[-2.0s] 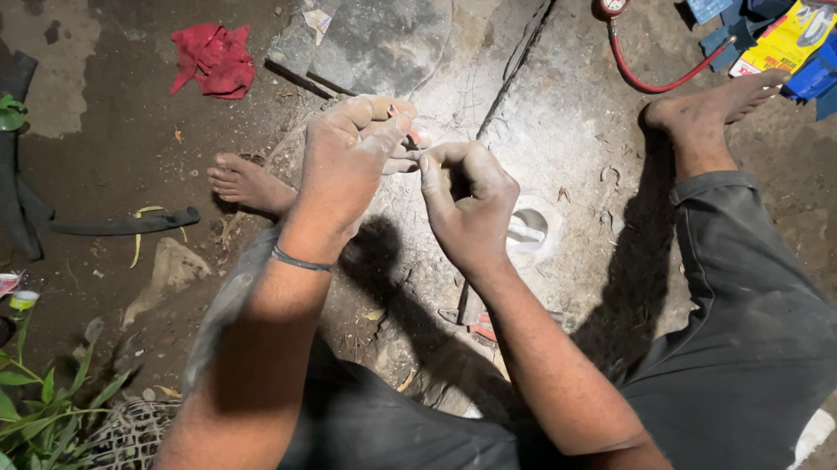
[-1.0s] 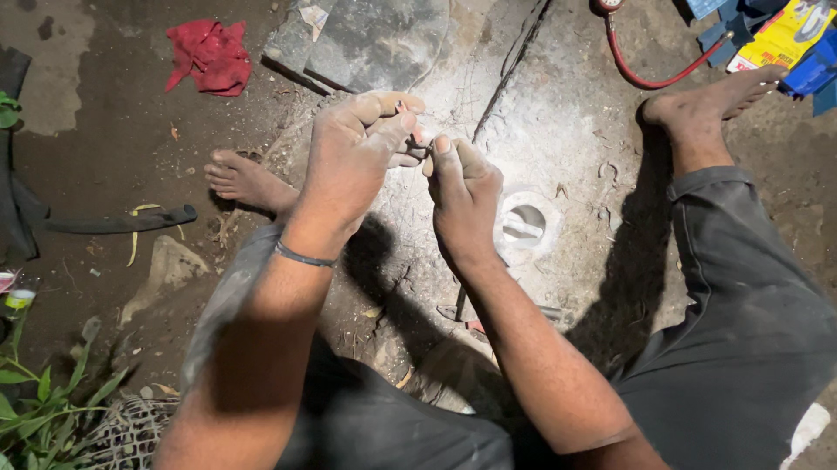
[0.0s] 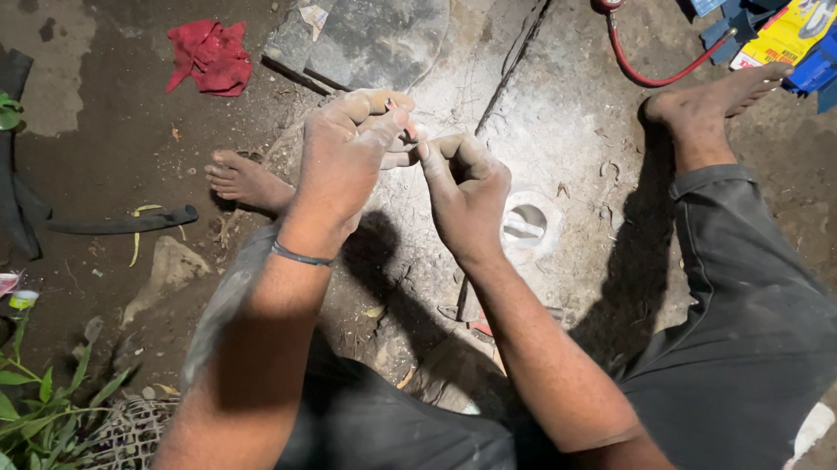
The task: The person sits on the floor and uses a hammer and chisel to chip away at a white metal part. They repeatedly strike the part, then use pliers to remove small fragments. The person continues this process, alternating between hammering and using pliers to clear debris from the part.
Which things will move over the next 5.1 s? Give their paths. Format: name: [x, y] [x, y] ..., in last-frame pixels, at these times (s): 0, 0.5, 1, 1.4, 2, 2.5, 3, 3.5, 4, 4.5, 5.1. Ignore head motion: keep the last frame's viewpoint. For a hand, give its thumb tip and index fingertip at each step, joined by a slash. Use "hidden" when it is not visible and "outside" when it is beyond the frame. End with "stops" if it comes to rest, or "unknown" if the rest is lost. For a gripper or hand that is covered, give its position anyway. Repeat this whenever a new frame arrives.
red-handled pliers: [480, 328] [480, 328] [480, 328] [480, 328] [480, 328] [480, 328] [477, 327] [468, 331] [459, 223] [446, 192] [457, 191]
small copper-colored piece with thin wire: [408, 125] [410, 125] [415, 123] [415, 120] [358, 78] [378, 91] [395, 103] [394, 81] [415, 94] [423, 99] [423, 108]
left hand: [400, 112]/[410, 106] [405, 115]/[415, 103] [408, 111]/[418, 100] [407, 111]/[415, 102] [345, 51]/[354, 47] unknown
right hand: [425, 146]/[426, 161] [423, 151]/[428, 158] [441, 141]/[420, 159] [430, 146]/[428, 151] [440, 180]/[431, 194] [417, 275]/[423, 255] [468, 336]/[490, 321] [492, 342]/[504, 338] [471, 247]/[466, 231] [462, 211]/[463, 196] [466, 214]/[474, 210]

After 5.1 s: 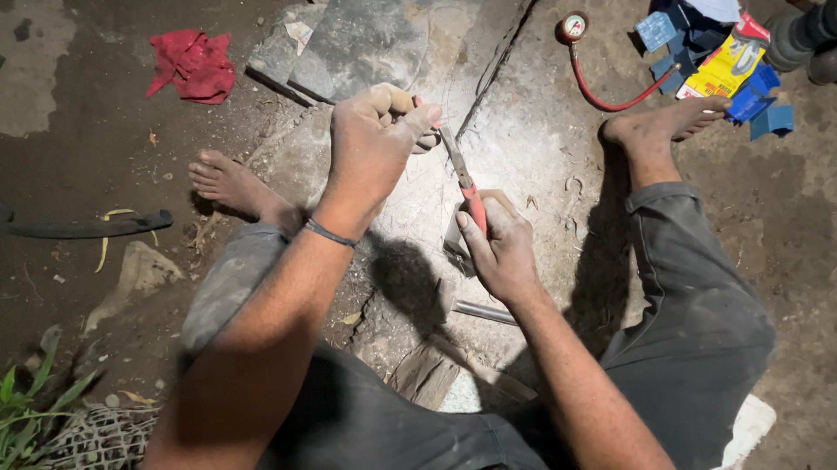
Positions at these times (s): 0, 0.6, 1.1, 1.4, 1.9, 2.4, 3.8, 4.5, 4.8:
red-handled pliers: [469, 192] [428, 220] [426, 323] [419, 341] [416, 327] stops
small copper-colored piece with thin wire: [429, 117] [402, 113] [347, 67] [388, 121] [449, 156] hidden hidden hidden hidden
left hand: [433, 106]/[429, 114] [401, 87]/[401, 115] [338, 57]/[338, 73] [387, 131]/[391, 115] [453, 177]/[471, 134] [445, 189]/[451, 154] [452, 163]/[446, 133] [467, 176]/[466, 146] [476, 170]/[472, 142]
right hand: [462, 218]/[468, 215] [427, 252]/[429, 270] [429, 344]/[426, 325] [434, 355]/[436, 348] [454, 192]/[463, 156] [707, 295]/[701, 301] [672, 166]/[676, 169] [517, 251]/[525, 252] [517, 258]/[523, 254]

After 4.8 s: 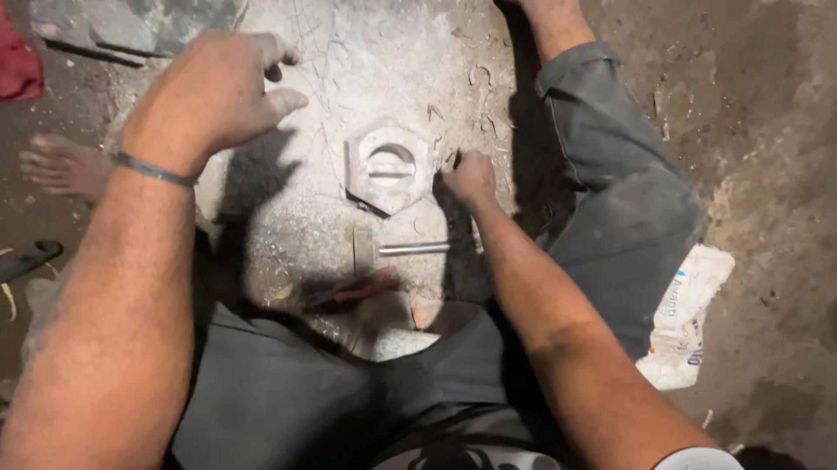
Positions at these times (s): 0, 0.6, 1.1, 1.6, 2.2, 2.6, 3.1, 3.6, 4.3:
metal-handled hammer: [402, 248] [402, 248] [402, 248] [402, 248] [378, 230] [401, 216] [441, 166] [432, 195] [451, 171]
left hand: [302, 102]/[287, 62] [293, 118]/[296, 92] [340, 117]/[327, 102] [266, 64]/[266, 70] [250, 50]/[264, 44] [237, 62]/[244, 48] [366, 151]/[374, 151] stops
right hand: [443, 172]/[451, 164] [457, 186]/[465, 181] [415, 116]/[435, 117] [354, 221]/[357, 211] [375, 228]/[380, 216] [405, 233]/[404, 195] [416, 169]/[433, 195] [411, 197]/[420, 185] [424, 174]/[436, 157]

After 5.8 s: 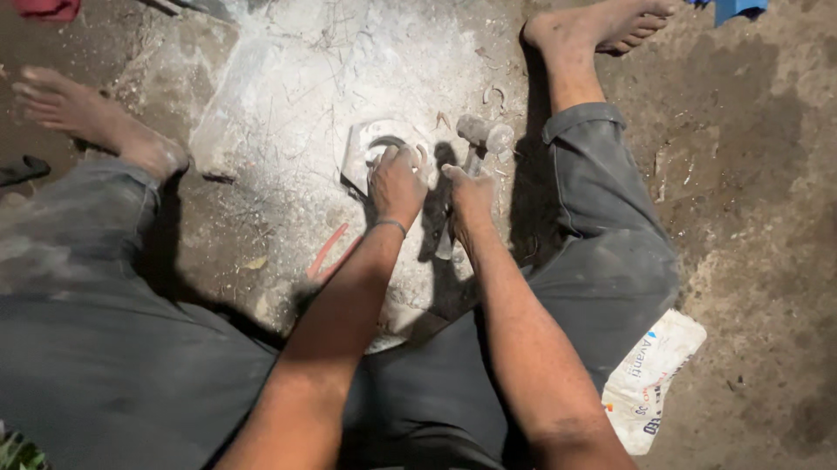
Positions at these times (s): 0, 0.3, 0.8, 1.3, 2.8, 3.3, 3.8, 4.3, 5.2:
metal-handled hammer: [467, 174] [460, 170] [432, 178] [432, 169] [438, 171] [429, 177] [430, 164] [436, 163] [419, 230]
left hand: [428, 163]/[415, 162] [393, 170]/[387, 173] [381, 174]/[383, 175] [382, 170]/[384, 169] [397, 168]/[387, 172] [390, 167]/[386, 171] [393, 163]/[389, 167] [395, 165]/[391, 168] [406, 177]/[403, 172]
right hand: [449, 168]/[454, 186] [440, 169]/[446, 186] [416, 182]/[427, 195] [420, 182]/[426, 193] [423, 171]/[429, 174] [417, 165]/[428, 183] [425, 154]/[425, 177] [428, 153]/[422, 165] [425, 163]/[425, 157]

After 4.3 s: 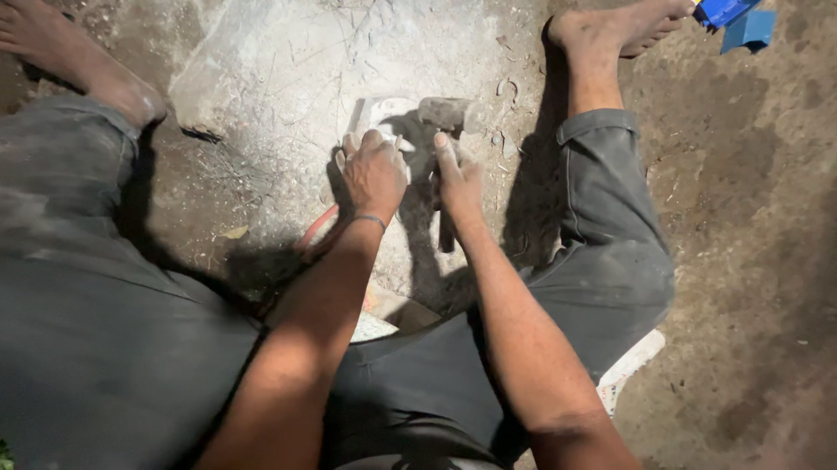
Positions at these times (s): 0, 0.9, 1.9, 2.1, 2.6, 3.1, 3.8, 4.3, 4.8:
red-handled pliers: [311, 238] [311, 238] [311, 238] [311, 238] [311, 238] [311, 238] [311, 238] [311, 238] [358, 192]
metal-handled hammer: [447, 157] [422, 223] stops
small copper-colored piece with thin wire: hidden [420, 161] hidden hidden hidden hidden [356, 35] [340, 27] [355, 34]
left hand: [400, 152]/[395, 154] [414, 167]/[412, 161] [299, 36]/[275, 8] [290, 38]/[266, 9] [297, 50]/[280, 26] [324, 78]/[314, 62] [357, 45]/[370, 39] [340, 27]/[361, 34] [357, 49]/[366, 41]
right hand: [438, 145]/[427, 155] [434, 154]/[435, 148] [395, 165]/[407, 160] [399, 166]/[408, 160] [398, 168]/[400, 159] [394, 161]/[399, 150] [343, 184]/[351, 179] [341, 242]/[343, 227] [374, 224]/[384, 230]

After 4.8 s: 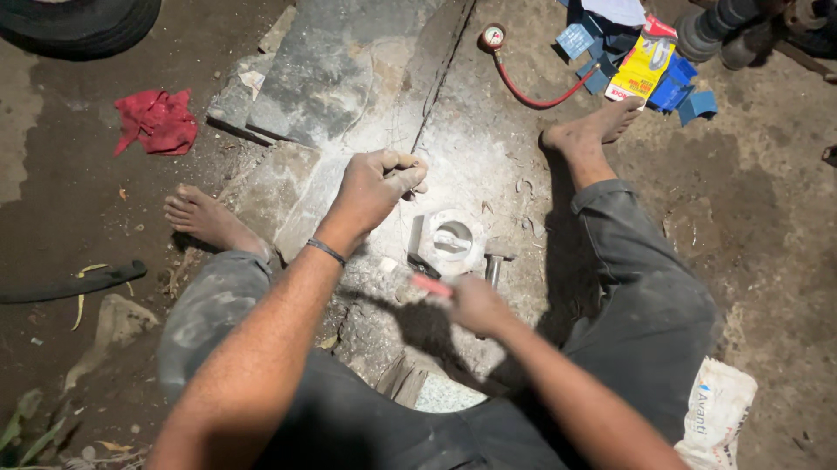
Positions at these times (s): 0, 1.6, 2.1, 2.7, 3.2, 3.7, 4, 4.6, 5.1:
red-handled pliers: [421, 281] [432, 343] stops
metal-handled hammer: [493, 275] [493, 275] [493, 275] [493, 275] [493, 275] [486, 282] [491, 285] [509, 278] [521, 253]
small copper-colored piece with thin wire: [416, 167] hidden hidden hidden hidden [385, 147] [385, 148] [394, 170] [423, 241]
right hand: [438, 305]/[446, 310] [445, 332]/[445, 313] [437, 322]/[440, 308] [457, 309]/[460, 296] [414, 320]/[422, 312] [477, 304]/[492, 305] [486, 292]/[496, 291] [501, 279]/[510, 285] [506, 254]/[504, 253]

